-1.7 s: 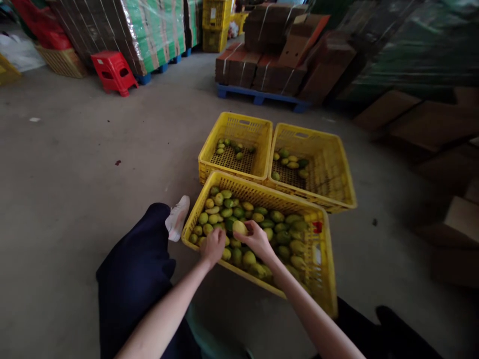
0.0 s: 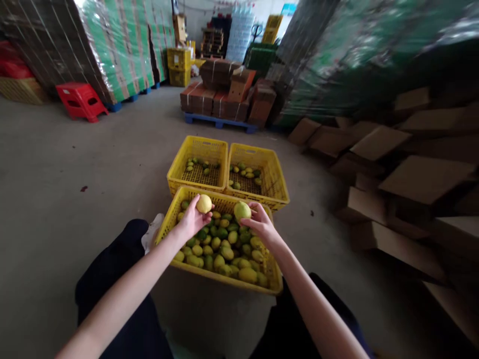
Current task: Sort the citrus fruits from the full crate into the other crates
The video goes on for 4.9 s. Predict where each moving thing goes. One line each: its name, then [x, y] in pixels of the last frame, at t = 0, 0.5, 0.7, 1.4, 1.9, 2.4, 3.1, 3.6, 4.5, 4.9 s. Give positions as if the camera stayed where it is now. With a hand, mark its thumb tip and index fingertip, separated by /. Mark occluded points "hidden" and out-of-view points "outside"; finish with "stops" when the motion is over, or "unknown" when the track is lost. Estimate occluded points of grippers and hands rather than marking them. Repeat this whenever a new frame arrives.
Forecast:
pale yellow lemon: [204, 204] [223, 209] [228, 213] [232, 216] [230, 215] [234, 213] [221, 219] [215, 212] [211, 215] [207, 214]
yellow-green lemon: [242, 212] [253, 218] [251, 219] [254, 220] [252, 222] [256, 218] [250, 230] stops
left hand: [199, 197]/[208, 201] [227, 218]/[219, 202] [230, 225]/[224, 203] [228, 223]/[223, 202] [224, 205]/[230, 215] [231, 215]/[231, 205] [222, 207]/[229, 216] [209, 204]/[219, 204] [205, 204]/[217, 204] [204, 198]/[210, 205]
right hand: [239, 218]/[244, 209] [244, 225]/[256, 213] [243, 225]/[255, 211] [252, 226]/[257, 214] [256, 216]/[255, 219] [255, 216]/[258, 213] [251, 218]/[250, 222] [253, 213]/[245, 219] [249, 218]/[242, 222] [247, 215]/[246, 221]

